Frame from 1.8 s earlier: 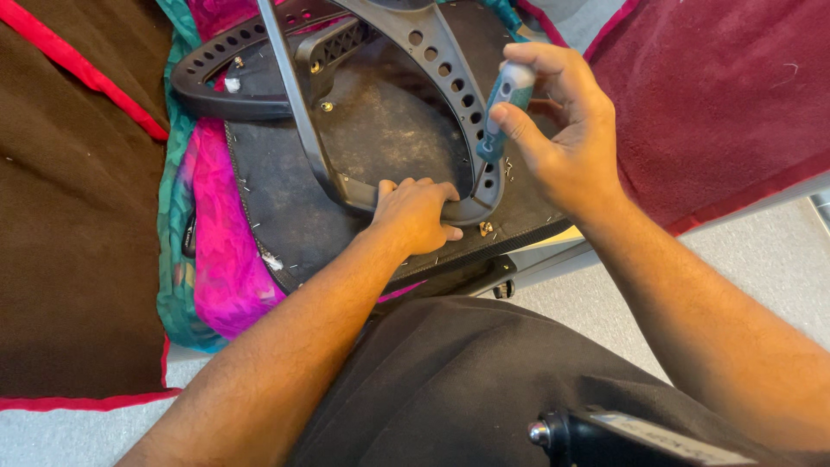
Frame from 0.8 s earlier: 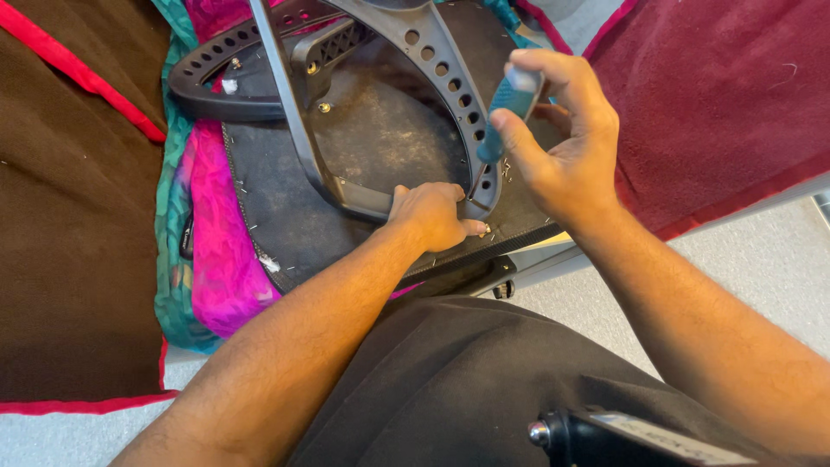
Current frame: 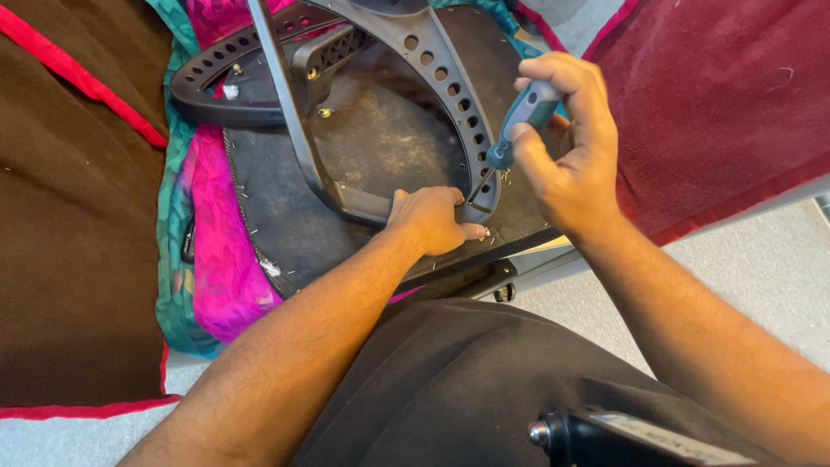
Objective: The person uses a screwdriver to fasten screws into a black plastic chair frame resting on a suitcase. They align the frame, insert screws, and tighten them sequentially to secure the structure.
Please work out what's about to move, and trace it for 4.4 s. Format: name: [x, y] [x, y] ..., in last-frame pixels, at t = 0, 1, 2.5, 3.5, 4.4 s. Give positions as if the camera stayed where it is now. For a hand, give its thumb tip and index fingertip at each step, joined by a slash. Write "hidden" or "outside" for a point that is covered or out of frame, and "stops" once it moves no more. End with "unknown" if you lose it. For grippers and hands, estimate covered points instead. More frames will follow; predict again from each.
teal and gray screwdriver: [521, 126] [620, 97] [535, 204] [539, 186] [553, 229]
left hand: [484, 238]/[459, 203] [483, 210]/[468, 200] [497, 176]/[492, 184] [484, 170]/[476, 175] [311, 147]/[313, 156]
right hand: [512, 127]/[529, 61] [648, 73]/[706, 10] [502, 201]/[504, 196] [517, 190]/[519, 191] [532, 180]/[529, 176]

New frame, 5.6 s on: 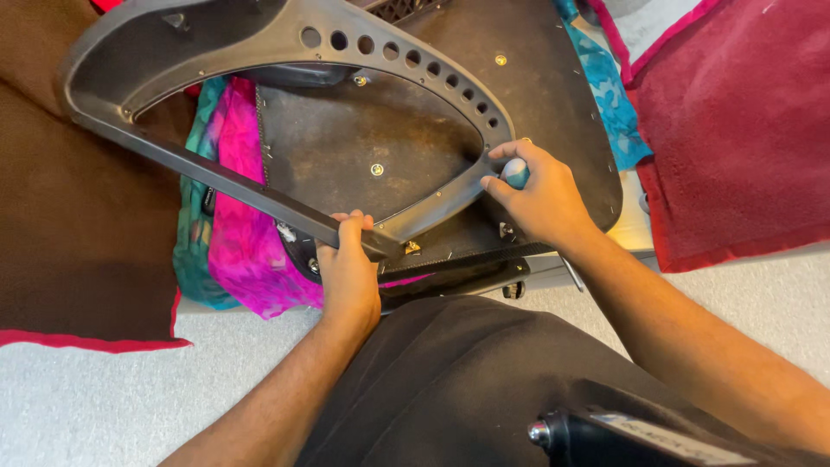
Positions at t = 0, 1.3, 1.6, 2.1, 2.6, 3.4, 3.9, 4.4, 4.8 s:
teal and gray screwdriver: [516, 175] [546, 181] [522, 123] [439, 187] [424, 186] [416, 184] [407, 186] [404, 188] [416, 187]
black plastic armrest frame with holes: [353, 45] [355, 103] [345, 110] [322, 112] stops
left hand: [353, 219]/[343, 215] [426, 266]/[407, 298] [454, 263]/[418, 211] [447, 262]/[413, 254] [447, 260]/[411, 254] [445, 256]/[411, 251] [445, 256]/[412, 247] stops
right hand: [486, 181]/[496, 155] [502, 122]/[512, 118] [593, 29]/[541, 83] [441, 115]/[435, 159] [413, 130]/[412, 157] [416, 164]/[401, 132] [396, 172]/[403, 126] [407, 178]/[399, 131] [419, 171]/[408, 140]

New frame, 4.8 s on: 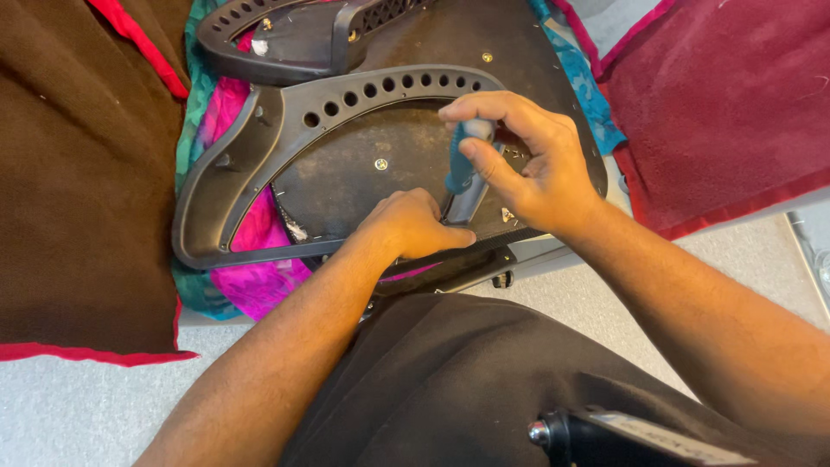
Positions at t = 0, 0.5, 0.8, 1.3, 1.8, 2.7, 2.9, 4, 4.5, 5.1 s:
teal and gray screwdriver: [462, 163] [459, 168] [457, 164] [453, 164] [462, 152] [460, 161] [465, 159] [463, 153] [465, 157] [475, 146]
right hand: [464, 148]/[454, 118] [463, 151]/[449, 127] [461, 139]/[450, 103] [461, 153]/[447, 120] [457, 152]/[453, 112] [454, 152]/[451, 115] [475, 147]/[460, 112] [474, 140]/[465, 99] [477, 150]/[460, 102] [481, 139]/[471, 81]

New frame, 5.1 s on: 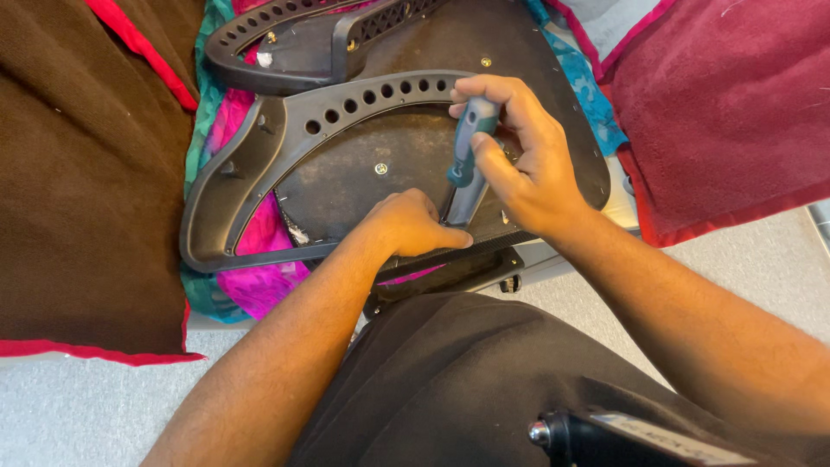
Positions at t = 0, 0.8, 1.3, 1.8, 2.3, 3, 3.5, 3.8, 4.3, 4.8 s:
teal and gray screwdriver: [468, 150] [482, 145] [589, 151] [612, 181] [594, 185] [573, 164] [485, 161] [478, 162] [478, 165] [476, 170]
left hand: [464, 246]/[429, 234] [470, 244]/[430, 235] [446, 225]/[428, 211] [449, 221]/[434, 197] [453, 227]/[420, 209] [433, 230]/[423, 225] stops
right hand: [474, 144]/[462, 87] [485, 139]/[489, 79] [589, 127]/[627, 71] [612, 164]/[642, 115] [591, 165]/[614, 112] [574, 157]/[604, 93] [475, 172]/[506, 100] [466, 176]/[496, 107] [466, 179]/[496, 111] [458, 185]/[484, 118]

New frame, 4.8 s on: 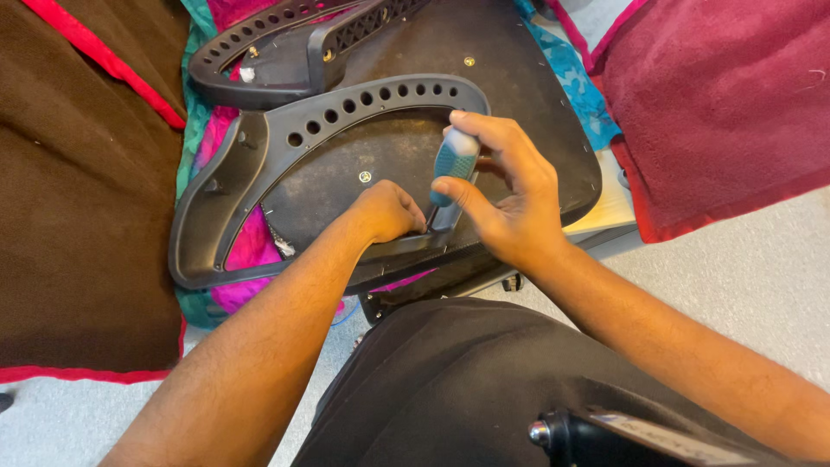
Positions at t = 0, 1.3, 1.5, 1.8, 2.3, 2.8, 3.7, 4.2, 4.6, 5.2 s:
teal and gray screwdriver: [451, 170] [452, 157] [451, 155] [458, 148] [462, 143] [553, 150] [526, 180] [527, 181] [529, 182] [535, 179]
left hand: [421, 228]/[421, 228] [418, 225]/[421, 224] [419, 225]/[422, 222] [421, 222]/[424, 220] [423, 221]/[425, 219] [429, 222]/[432, 218] [437, 224]/[418, 209] [424, 223]/[401, 227] [411, 224]/[398, 217] [416, 226]/[424, 222]
right hand: [436, 186]/[456, 118] [445, 166]/[459, 103] [450, 164]/[457, 105] [455, 155]/[466, 92] [455, 148]/[481, 86] [542, 137]/[589, 78] [509, 172]/[529, 111] [508, 177]/[526, 114] [511, 179]/[527, 117] [517, 177]/[533, 115]

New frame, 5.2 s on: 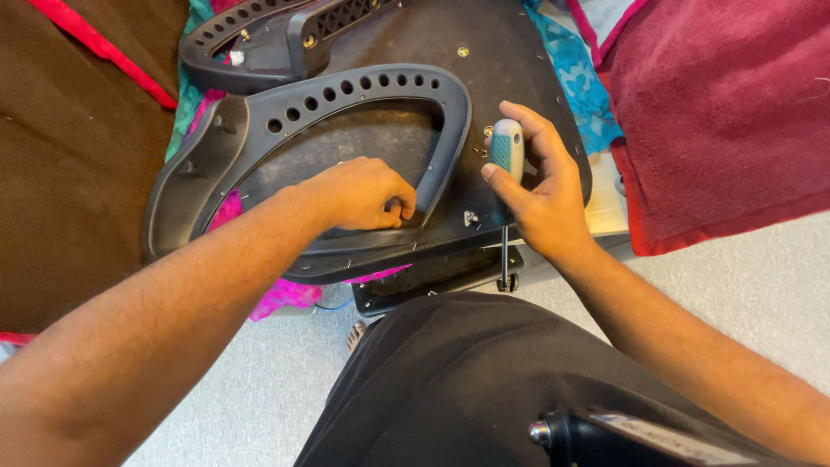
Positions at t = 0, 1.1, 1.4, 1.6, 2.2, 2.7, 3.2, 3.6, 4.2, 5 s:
teal and gray screwdriver: [504, 176] [488, 144] [485, 160] [491, 158] [514, 155] [608, 146] [624, 155] [540, 110] [426, 104] [410, 109]
left hand: [391, 221]/[400, 217] [402, 226]/[390, 221] [405, 223]/[393, 208] [415, 224]/[391, 209] [408, 194]/[396, 210] [501, 148]/[494, 134] [487, 128]/[489, 127] [413, 174]/[415, 162] [429, 186]/[431, 175] [429, 181]/[438, 174]
right hand: [486, 174]/[504, 111] [475, 136]/[508, 69] [472, 154]/[501, 85] [477, 155]/[508, 88] [502, 148]/[535, 87] [603, 132]/[655, 82] [617, 141]/[671, 92] [528, 115]/[592, 44] [413, 117]/[442, 44] [394, 118]/[397, 53]

